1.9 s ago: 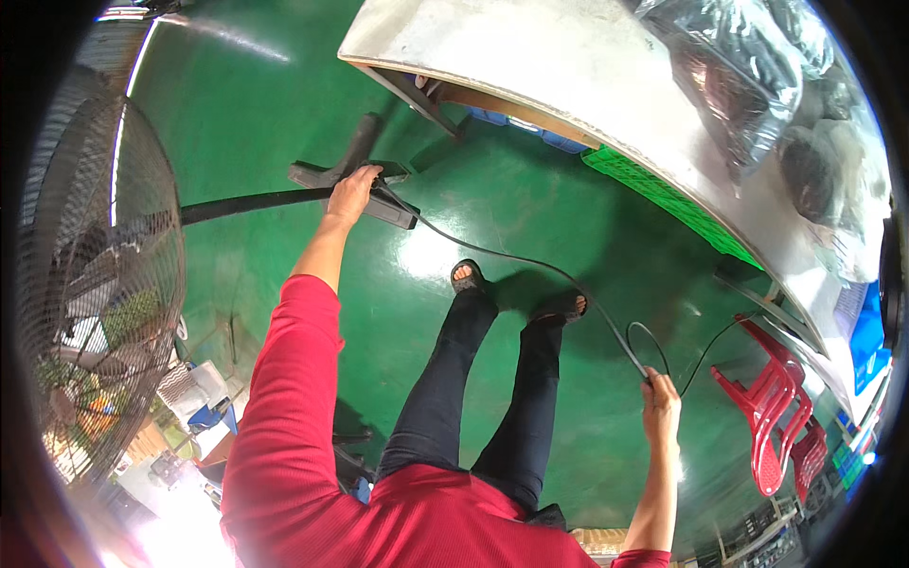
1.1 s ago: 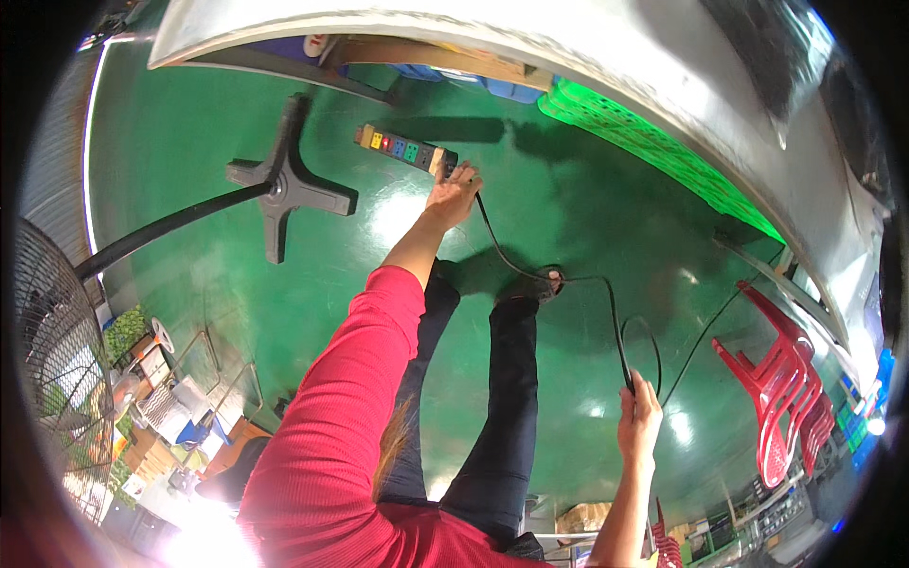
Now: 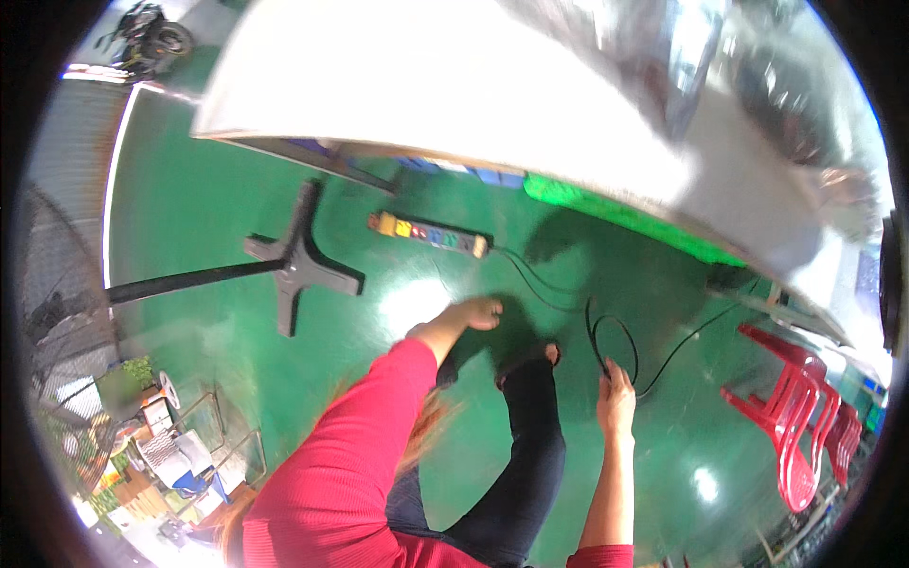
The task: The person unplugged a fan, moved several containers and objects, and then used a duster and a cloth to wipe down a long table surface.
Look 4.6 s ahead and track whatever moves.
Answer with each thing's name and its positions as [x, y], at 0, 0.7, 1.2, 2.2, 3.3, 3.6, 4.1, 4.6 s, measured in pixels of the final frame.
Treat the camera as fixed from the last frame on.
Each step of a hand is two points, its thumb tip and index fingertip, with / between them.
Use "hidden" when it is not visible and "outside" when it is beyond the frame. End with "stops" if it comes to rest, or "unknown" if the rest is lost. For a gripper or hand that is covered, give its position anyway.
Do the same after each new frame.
left hand: [496, 323]/[499, 310] [312, 452]/[317, 423] [140, 477]/[137, 469] unknown
right hand: [605, 379]/[611, 360] [507, 408]/[485, 379] [335, 477]/[334, 457] [255, 494]/[259, 487] unknown

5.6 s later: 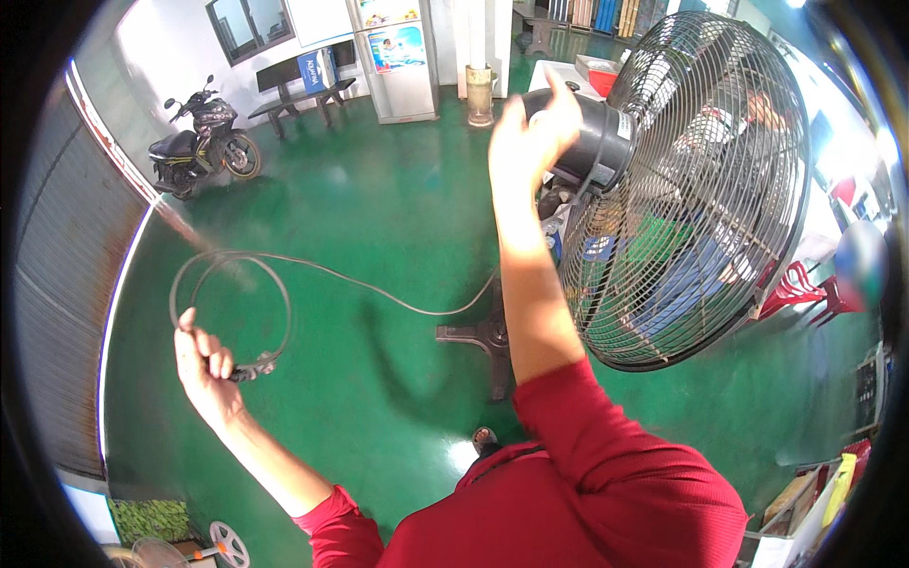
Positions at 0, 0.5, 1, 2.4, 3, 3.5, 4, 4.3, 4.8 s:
fan power cord with plug: [259, 355] [252, 366] [269, 357] hidden hidden [551, 256] [543, 274] [563, 282] [594, 276]
left hand: [179, 334]/[189, 310] [154, 354]/[154, 324] [174, 330]/[180, 300] [459, 295]/[457, 288] [491, 284]/[489, 282] [476, 256]/[473, 251] [501, 279]/[497, 279] [560, 291]/[555, 283] [585, 230]/[583, 231]
right hand: [512, 103]/[553, 75] [554, 209]/[602, 212] [525, 99]/[548, 88] [677, 339]/[672, 331] [632, 289]/[624, 285] [531, 218]/[516, 210] [533, 257]/[529, 257] [555, 267]/[554, 267] [586, 255]/[574, 252]

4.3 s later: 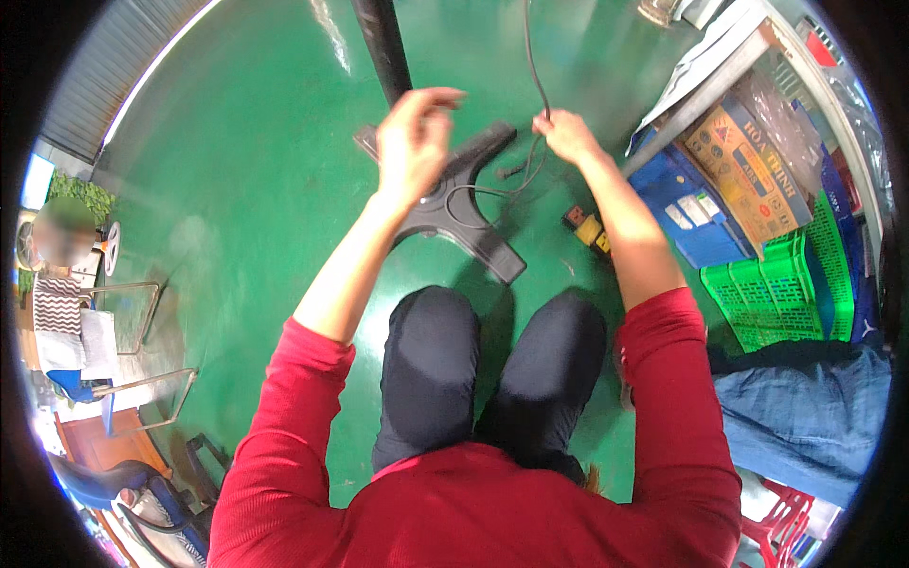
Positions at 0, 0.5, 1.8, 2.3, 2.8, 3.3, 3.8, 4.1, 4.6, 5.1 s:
fan power cord with plug: [528, 163] [581, 174] [635, 170] [625, 241] [648, 258] [630, 244] [619, 232] [613, 230] [615, 229] [611, 236]
left hand: [434, 112]/[436, 86] [614, 24]/[615, 37] outside unknown
right hand: [528, 117]/[532, 124] [584, 88]/[564, 76] [659, 94]/[644, 63] [623, 245]/[625, 245] [637, 251]/[632, 265] [623, 240]/[622, 241] [613, 230]/[615, 228] [612, 227]/[613, 224] [607, 231]/[611, 226] [602, 238]/[609, 235]

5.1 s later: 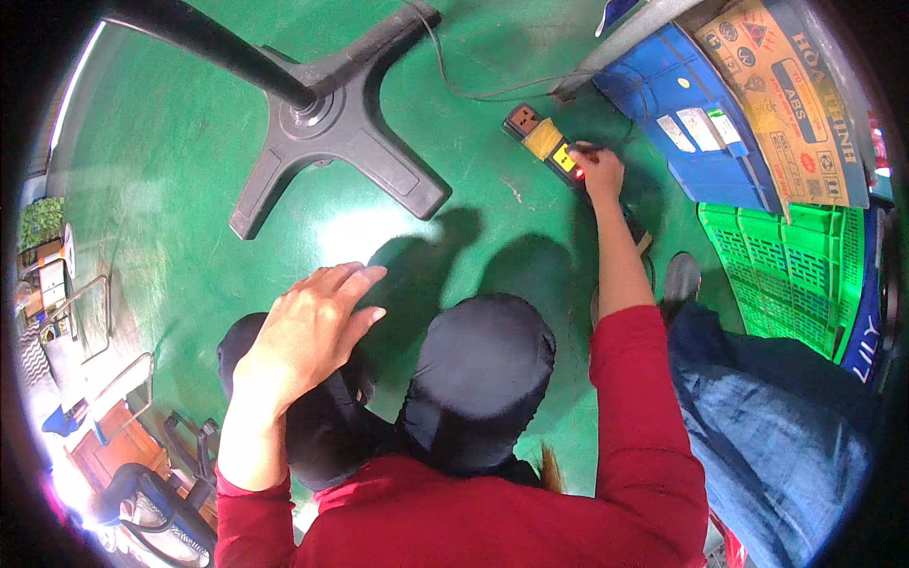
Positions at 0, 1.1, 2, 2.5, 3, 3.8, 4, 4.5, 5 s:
power strip with coloured sockets and black cable: [577, 172] [577, 172] [577, 172] [577, 172] [577, 172] [579, 199] [575, 198] [579, 199] [567, 195]
fan power cord with plug: [585, 152] [580, 143] [583, 150] [584, 149] [573, 172] [591, 185] [576, 187] [571, 178] [567, 179]
left hand: [371, 314]/[375, 270] [362, 357]/[360, 305] [352, 336]/[350, 283] [375, 331]/[373, 279] [481, 218]/[495, 181] [535, 201]/[549, 162] stops
right hand: [573, 153]/[584, 150] [573, 147]/[585, 141] [581, 154]/[593, 151] [579, 150]/[589, 146] [566, 177]/[569, 177] [582, 182]/[594, 197] [571, 187]/[581, 197] [576, 183]/[583, 178] [572, 187]/[572, 183]

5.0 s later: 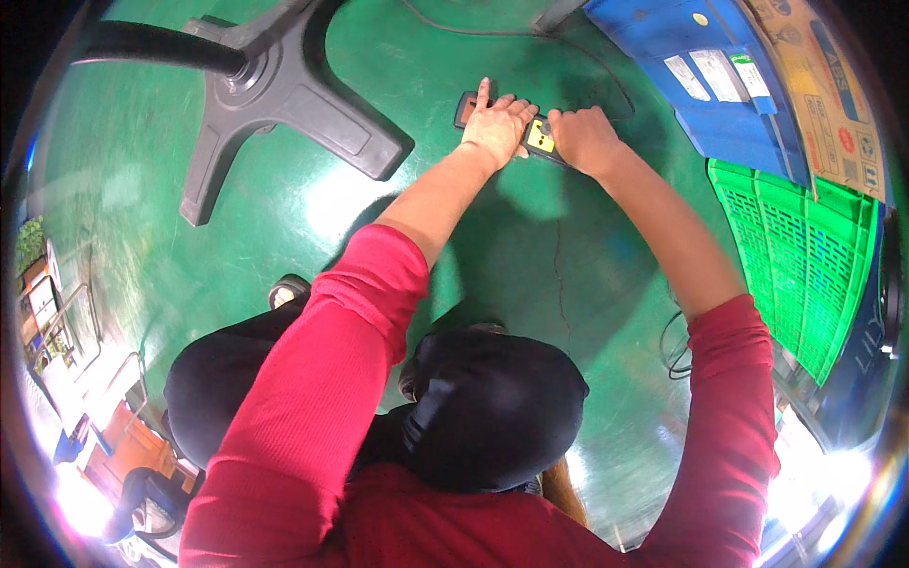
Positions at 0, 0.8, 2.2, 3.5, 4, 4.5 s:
power strip with coloured sockets and black cable: [554, 145] [559, 143] [572, 132] stops
fan power cord with plug: [554, 125] [540, 140] [563, 88] [553, 110] [558, 116] [553, 101]
left hand: [521, 152]/[532, 107] [520, 157]/[531, 113] [523, 120]/[539, 77] stops
right hand: [560, 135]/[560, 130] [545, 147]/[545, 141] [540, 104]/[545, 92] [557, 112]/[563, 112] [557, 114]/[565, 114] [559, 110]/[558, 109]

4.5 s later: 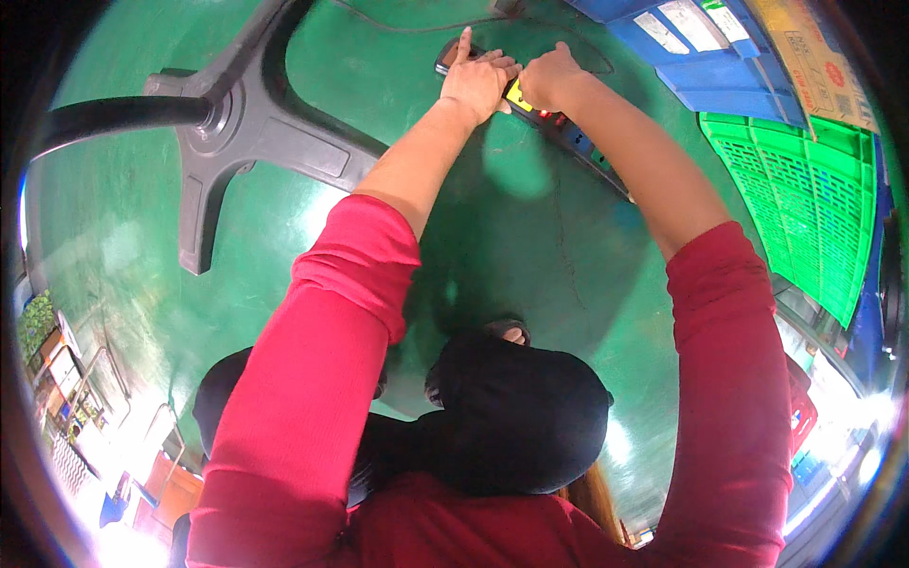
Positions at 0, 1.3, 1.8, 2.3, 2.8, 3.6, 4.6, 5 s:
power strip with coloured sockets and black cable: [548, 116] [545, 109] [580, 95] [669, 139] [671, 117] stops
fan power cord with plug: [531, 82] [555, 69] stops
left hand: [504, 105]/[515, 66] [380, 493]/[384, 442] [370, 428]/[359, 376] [378, 292]/[407, 267] [312, 506]/[323, 489] outside [581, 344]/[576, 315] [502, 220]/[494, 194]
right hand: [536, 92]/[535, 90] [567, 147]/[594, 115] [589, 117]/[611, 90] [624, 129]/[636, 100] unknown

